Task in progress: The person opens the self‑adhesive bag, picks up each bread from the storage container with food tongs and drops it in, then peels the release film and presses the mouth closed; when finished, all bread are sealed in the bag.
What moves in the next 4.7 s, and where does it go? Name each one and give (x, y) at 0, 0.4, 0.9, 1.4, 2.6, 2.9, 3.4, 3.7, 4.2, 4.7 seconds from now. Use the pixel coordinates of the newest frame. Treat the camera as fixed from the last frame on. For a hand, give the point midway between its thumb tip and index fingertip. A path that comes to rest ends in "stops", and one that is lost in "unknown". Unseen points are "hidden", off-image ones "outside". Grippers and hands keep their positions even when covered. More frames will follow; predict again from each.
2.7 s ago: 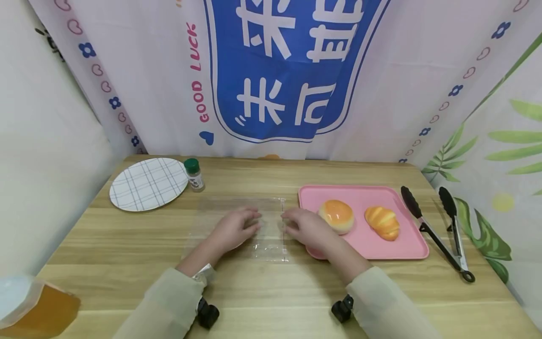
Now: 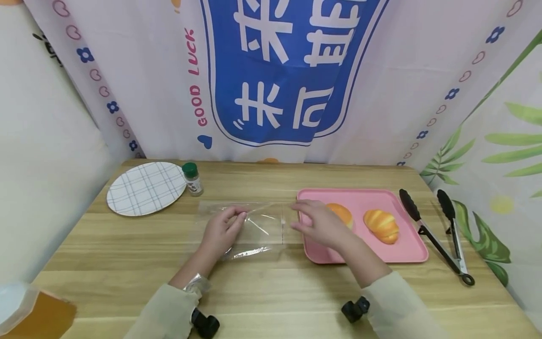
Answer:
striped croissant bread: (381, 226) (381, 226) (381, 226) (381, 226) (381, 226) (381, 226) (374, 216) (349, 205) (290, 224) (267, 230)
black and steel food tongs: (440, 237) (440, 237) (437, 228) (438, 228) (407, 242) (412, 247) (413, 244) (393, 234) (340, 228) (315, 226)
right hand: (284, 215) (355, 204) (429, 219) (435, 225) (404, 248) (411, 253) (412, 249) (390, 239) (337, 232) (310, 230)

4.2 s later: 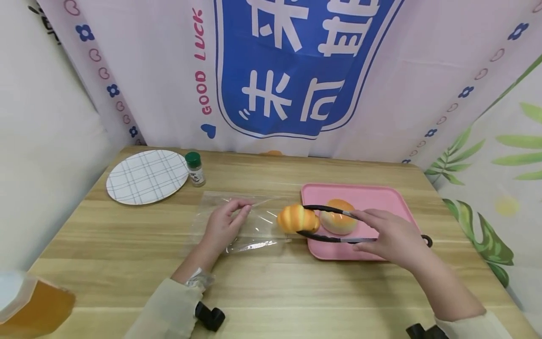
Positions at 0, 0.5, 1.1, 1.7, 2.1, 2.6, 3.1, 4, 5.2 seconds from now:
striped croissant bread: (298, 220) (273, 226) (250, 231) (250, 233) (250, 234) (255, 230) (240, 233) (212, 238) (206, 236)
black and steel food tongs: (349, 227) (323, 224) (295, 229) (294, 231) (292, 232) (291, 230) (282, 232) (273, 235) (315, 225)
left hand: (245, 205) (246, 207) (249, 208) (251, 209) (253, 210) (256, 212) (257, 214) (261, 217) (255, 213)
right hand: (344, 230) (316, 226) (290, 229) (288, 231) (286, 232) (284, 230) (275, 232) (270, 235) (310, 226)

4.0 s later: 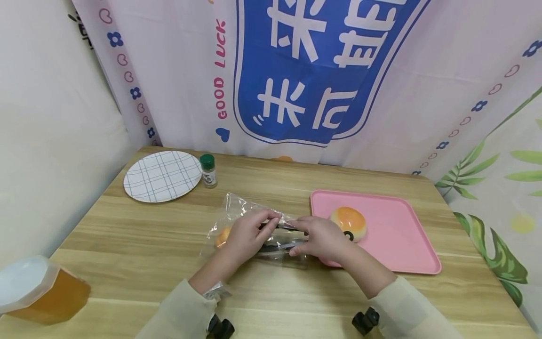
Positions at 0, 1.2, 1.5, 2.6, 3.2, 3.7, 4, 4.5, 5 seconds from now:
round golden bun: (348, 223) (348, 223) (348, 223) (343, 219) (316, 225) (309, 238) (307, 244) (307, 241) (303, 235)
black and steel food tongs: (285, 237) (325, 229) (363, 233) (390, 241) (365, 240) (360, 249) (359, 253) (358, 250) (353, 244)
left hand: (272, 219) (267, 215) (263, 212) (264, 211) (262, 210) (264, 211) stops
right hand: (280, 237) (320, 230) (359, 234) (383, 244) (364, 244) (356, 252) (354, 255) (354, 251) (348, 246)

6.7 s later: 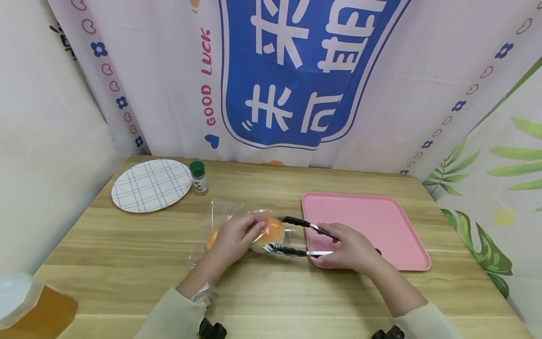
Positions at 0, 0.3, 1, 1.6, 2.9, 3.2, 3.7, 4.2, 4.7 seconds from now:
clear self-adhesive plastic bag: (246, 234) (245, 234) (247, 234) (247, 235) (248, 235) (246, 236) (243, 239) (244, 247) (244, 250)
striped croissant bread: (213, 240) (213, 240) (213, 240) (213, 240) (213, 240) (219, 240) (219, 243) (227, 253) (234, 261)
round golden bun: (268, 234) (268, 233) (268, 233) (268, 233) (269, 232) (267, 228) (266, 227) (260, 226) (254, 228)
black and steel food tongs: (314, 240) (314, 240) (396, 226) (443, 235) (447, 245) stops
left hand: (259, 224) (261, 227) (262, 226) (262, 226) (262, 222) (260, 220) (260, 218) (252, 220) (239, 203)
right hand: (308, 242) (309, 242) (395, 227) (441, 235) (334, 230) (286, 250) (269, 248) (274, 246) (278, 244)

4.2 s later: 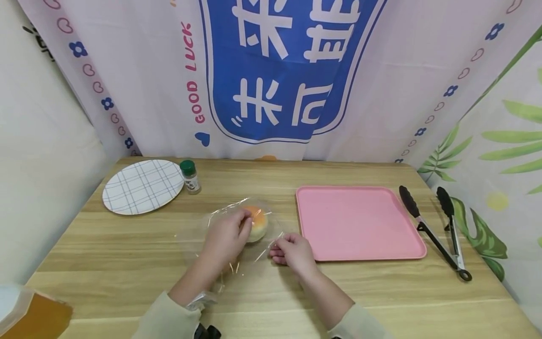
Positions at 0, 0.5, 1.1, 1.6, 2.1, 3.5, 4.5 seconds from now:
clear self-adhesive plastic bag: (237, 245) (237, 248) (239, 246) (250, 240) (265, 215) stops
striped croissant bread: (217, 252) (224, 260) (226, 259) (245, 261) (264, 240) (261, 245) (269, 240)
round golden bun: (253, 223) (247, 225) (248, 225) (252, 216) (259, 210) (260, 218) (262, 215)
left hand: (245, 217) (230, 201) (237, 203) (229, 193) (226, 194) (224, 197) (217, 198)
right hand: (268, 242) (272, 241) (270, 239) (283, 219) (295, 201) (293, 200) (299, 195)

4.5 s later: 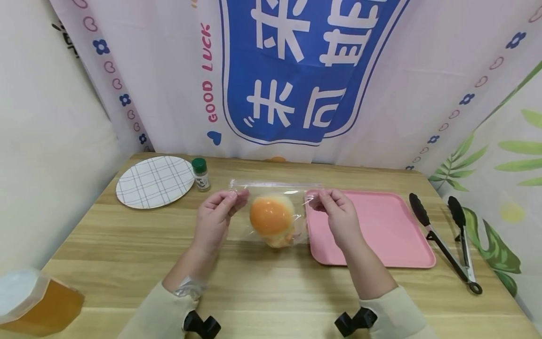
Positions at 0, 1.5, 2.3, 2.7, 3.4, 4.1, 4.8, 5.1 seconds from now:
clear self-adhesive plastic bag: (274, 213) (277, 223) (277, 224) (277, 224) (276, 219) (274, 219) stops
striped croissant bread: (279, 240) (279, 246) (277, 253) hidden hidden hidden hidden hidden
round golden bun: (272, 215) (277, 225) (277, 229) (277, 231) (275, 231) (271, 226) (267, 224) (267, 224)
thin clear release film strip: hidden hidden hidden hidden (277, 182) (312, 182) (340, 185) (352, 189)
left hand: (230, 196) (248, 192) (251, 195) (252, 195) (248, 193) (239, 191) (233, 191) (232, 190)
right hand: (310, 196) (247, 186) (249, 188) (252, 185) (270, 177) (325, 169) (362, 175) (382, 178)

